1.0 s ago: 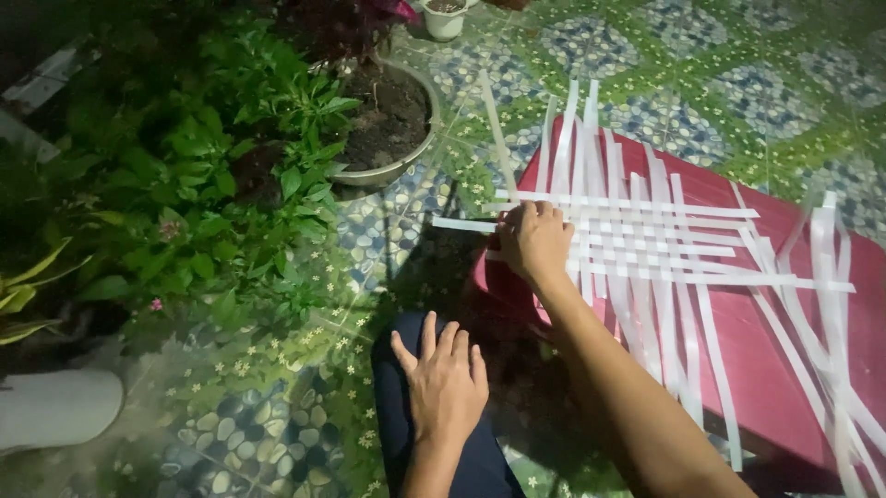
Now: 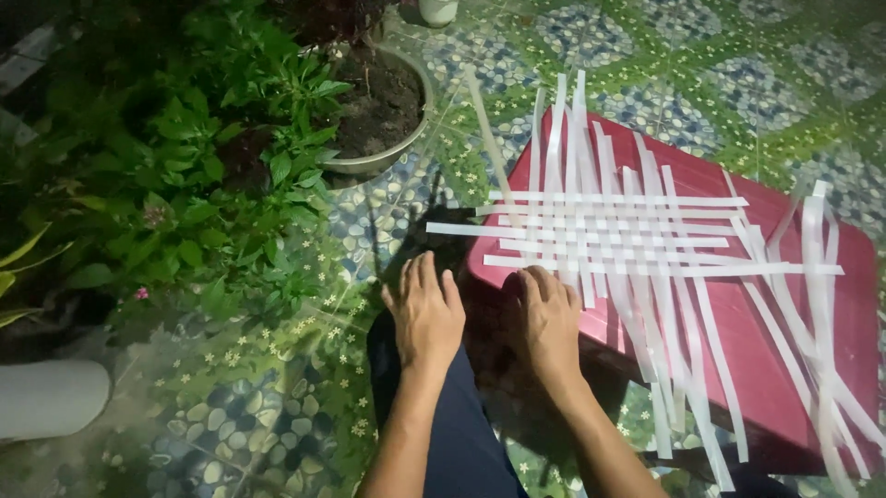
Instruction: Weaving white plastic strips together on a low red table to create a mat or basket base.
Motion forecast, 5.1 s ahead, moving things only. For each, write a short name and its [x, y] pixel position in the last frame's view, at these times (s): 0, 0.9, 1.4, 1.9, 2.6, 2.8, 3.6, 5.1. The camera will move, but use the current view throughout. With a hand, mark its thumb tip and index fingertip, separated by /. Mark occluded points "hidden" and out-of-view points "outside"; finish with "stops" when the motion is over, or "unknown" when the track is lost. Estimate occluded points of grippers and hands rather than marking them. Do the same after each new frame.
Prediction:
translucent white plastic strip: [496, 156] [507, 159] [518, 165] [517, 161] [516, 161] [517, 160] [508, 167] [512, 161]
left hand: [447, 274]/[431, 255] [461, 304]/[478, 266] [452, 303]/[460, 271] [452, 302]/[456, 272] [453, 301]/[457, 275] [453, 303]/[457, 276] [451, 302]/[453, 274] [474, 256]/[467, 247]
right hand: [516, 299]/[518, 273] [497, 304]/[497, 277] [476, 287]/[469, 262] [468, 264]/[473, 249] [469, 256]/[474, 252] [465, 254]/[472, 252] [483, 265]/[496, 234] [498, 253]/[490, 247]

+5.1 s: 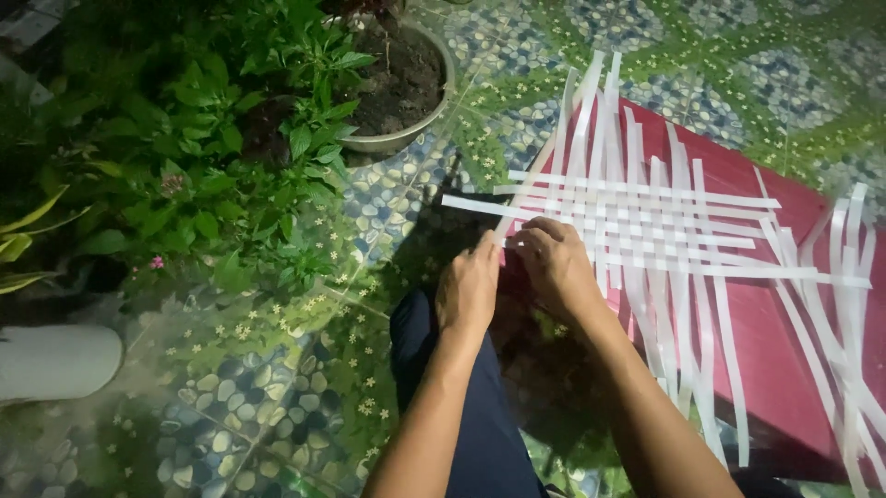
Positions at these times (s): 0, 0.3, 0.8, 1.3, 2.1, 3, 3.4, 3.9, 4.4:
translucent white plastic strip: [547, 149] [539, 143] [540, 141] [518, 145] [524, 156] [533, 166] [538, 181] [551, 188] [550, 193]
left hand: [500, 248]/[492, 237] [513, 271]/[506, 250] [481, 270]/[473, 245] [493, 248]/[492, 209] [528, 225]/[519, 195] [520, 231]/[522, 200] [521, 235]/[526, 202] [526, 236]/[525, 196] [516, 235]/[531, 189]
right hand: [523, 245]/[514, 238] [518, 250]/[523, 231] [508, 280]/[497, 252] [527, 276]/[522, 264] [526, 284]/[526, 279] [528, 300]/[528, 292] [521, 305]/[515, 323] [537, 311]/[519, 309] [540, 320]/[522, 320]

